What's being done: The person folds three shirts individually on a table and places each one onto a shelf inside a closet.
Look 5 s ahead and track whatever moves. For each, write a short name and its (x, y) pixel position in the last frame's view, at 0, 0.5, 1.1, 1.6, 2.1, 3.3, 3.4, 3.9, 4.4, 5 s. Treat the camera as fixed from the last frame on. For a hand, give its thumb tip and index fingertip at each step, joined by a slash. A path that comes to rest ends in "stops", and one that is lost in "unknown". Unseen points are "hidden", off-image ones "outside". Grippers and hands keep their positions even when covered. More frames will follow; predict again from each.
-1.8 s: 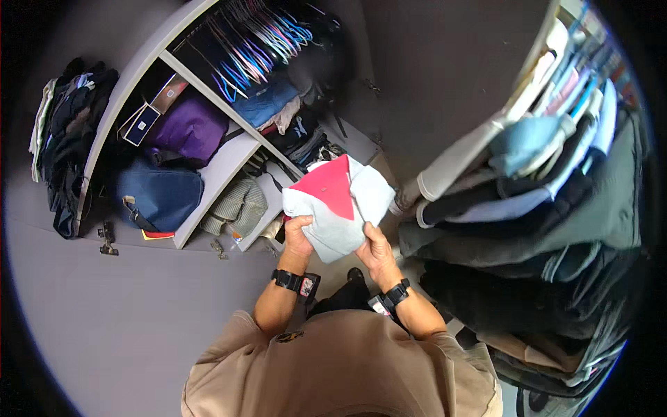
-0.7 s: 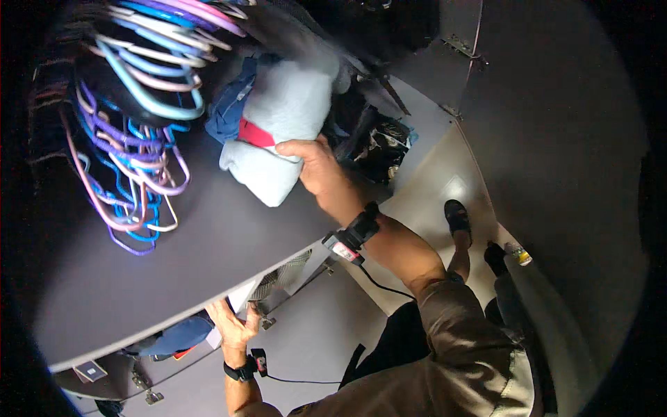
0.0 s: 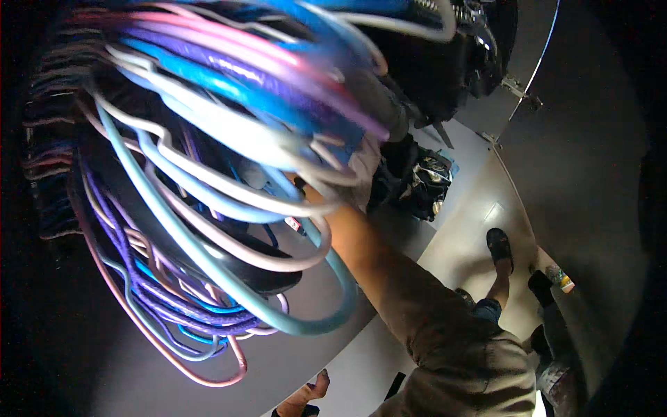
left hand: (318, 372)/(309, 358) (322, 360)/(290, 340) (331, 346)/(299, 320) (326, 362)/(305, 348) (329, 357)/(302, 342) outside outside outside outside outside
right hand: (259, 149)/(259, 139) (247, 162)/(248, 151) outside unknown

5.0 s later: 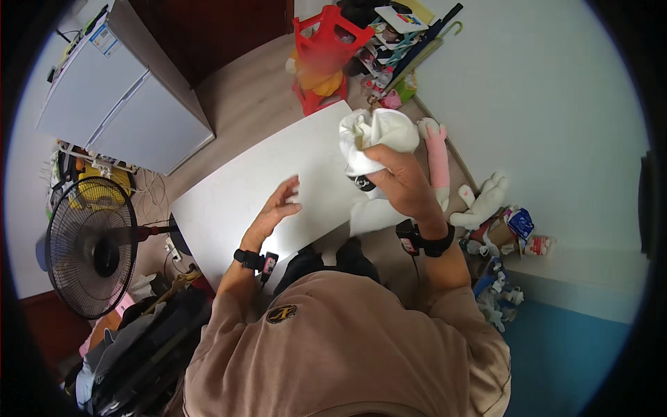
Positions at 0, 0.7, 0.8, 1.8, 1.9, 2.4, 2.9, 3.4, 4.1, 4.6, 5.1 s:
white T-shirt with black logo: (375, 151) (363, 140) (369, 149) (347, 203) (349, 202) (373, 137) (383, 135) (300, 185) (289, 200) (290, 196) (288, 192)
left hand: (300, 205)/(299, 179) (313, 144)/(322, 136) (314, 167)/(325, 163) (312, 253)/(307, 245) (285, 250)/(288, 240) (308, 114)/(306, 109) (269, 105)/(283, 86) (223, 206)/(215, 192) (250, 247)/(233, 236) (251, 244)/(234, 236) (241, 200)/(226, 191)
right hand: (370, 173)/(360, 158) (420, 126)/(412, 117) (425, 158)/(418, 149) (415, 190)/(403, 188) (415, 181)/(406, 181) (454, 115)/(447, 109) (464, 194)/(464, 178) (278, 266)/(270, 256) (359, 188)/(361, 173) (364, 180)/(364, 169) (334, 132)/(338, 134)

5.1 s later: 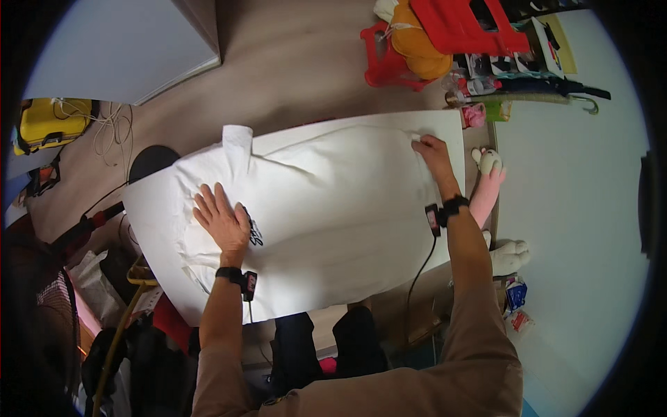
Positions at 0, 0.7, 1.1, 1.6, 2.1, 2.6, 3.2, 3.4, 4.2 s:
white T-shirt with black logo: (318, 217) (321, 219) (313, 211) (296, 214) (282, 209) (283, 222) (281, 238) (298, 231) (326, 217)
left hand: (237, 205)/(216, 185) (234, 209)/(213, 189) (235, 210)/(213, 190) (241, 210)/(219, 191) (256, 209)/(233, 186) (230, 214)/(232, 193) (224, 214)/(207, 182) (216, 208)/(211, 189) (169, 209)/(167, 206)
right hand: (413, 142)/(415, 145) (458, 158)/(453, 145) (430, 128)/(427, 126) (327, 107)/(326, 97) (233, 136)/(231, 130) (277, 261)/(267, 265) (302, 220)/(284, 213) (376, 145)/(359, 122) (403, 100)/(402, 95)

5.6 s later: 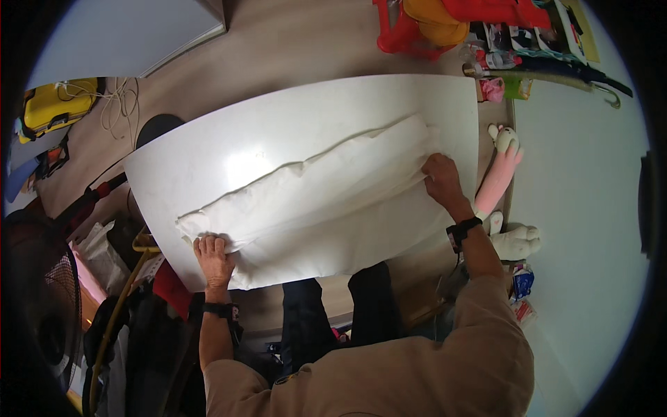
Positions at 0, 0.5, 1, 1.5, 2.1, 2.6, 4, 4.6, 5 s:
white T-shirt with black logo: (318, 208) (325, 213) (328, 206) (338, 207) (323, 207) (319, 214) (327, 210) (342, 203) (345, 206)
left hand: (223, 255)/(221, 243) (225, 250)/(221, 239) (218, 242)/(213, 233) (219, 241)/(211, 234) (226, 244)/(218, 233) (230, 244)/(221, 233) (231, 229)/(228, 215) (209, 225)/(211, 215) (206, 223)/(209, 214)
right hand: (429, 178)/(425, 174) (423, 166)/(423, 158) (412, 159)/(412, 152) (423, 165)/(426, 169) (409, 138)/(414, 138) (434, 132)/(438, 133) (432, 180)/(432, 170) (441, 169)/(445, 168) (456, 183)/(459, 175)

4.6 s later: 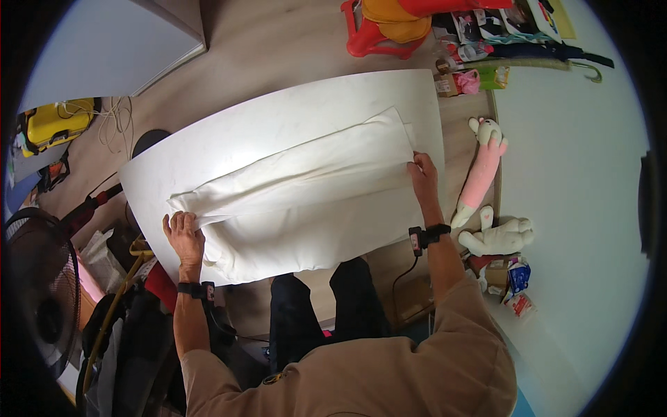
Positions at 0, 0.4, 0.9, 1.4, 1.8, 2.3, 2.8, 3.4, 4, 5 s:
white T-shirt with black logo: (307, 200) (310, 203) (306, 197) (304, 207) (301, 204) (314, 202) (312, 202) (293, 202) (295, 193) (288, 199)
left hand: (191, 227)/(192, 216) (189, 225)/(191, 217) (185, 225)/(186, 212) (214, 240)/(212, 225) (222, 230)/(206, 213) (224, 199)/(209, 183) (226, 198)/(209, 179) (224, 185)/(206, 164) (265, 270)/(262, 248) (259, 282)/(268, 268)
right hand: (409, 162)/(412, 161) (424, 174)/(427, 166) (428, 160)/(426, 155) (415, 180)/(412, 177) (415, 167)/(419, 158) (409, 121)/(411, 120) (420, 126)/(423, 120) (365, 168)/(367, 148) (393, 212)/(381, 195) (313, 270)/(306, 277)

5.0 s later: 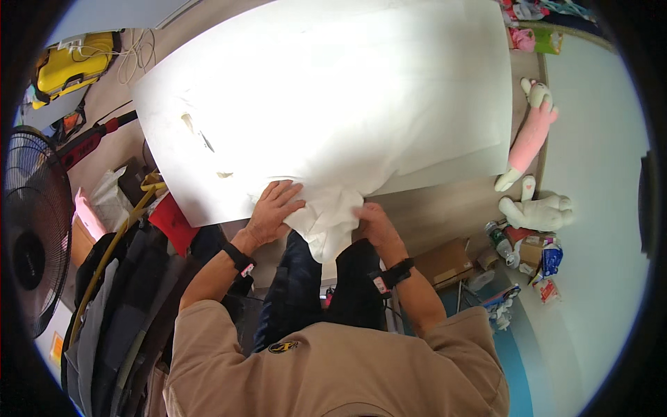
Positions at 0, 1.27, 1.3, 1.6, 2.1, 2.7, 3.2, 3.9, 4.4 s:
white T-shirt with black logo: (333, 120) (357, 98) (358, 98) (359, 94) (347, 75) (351, 72) (342, 74) (350, 73) (355, 68)
left hand: (288, 218)/(302, 200) (296, 196)/(299, 179) (295, 193)/(298, 178) (287, 191)/(289, 177) (257, 116)/(254, 109) (271, 168)/(266, 166) (254, 131)/(251, 128) (255, 140)/(254, 148) (251, 144)/(251, 144)
right hand: (355, 207)/(345, 216) (465, 150)/(462, 144) (466, 149)/(463, 144) (472, 141)/(471, 138) (463, 70)/(463, 57) (498, 69)/(502, 65) (458, 46)/(468, 53) (474, 56)/(479, 60) (493, 50)/(495, 40)

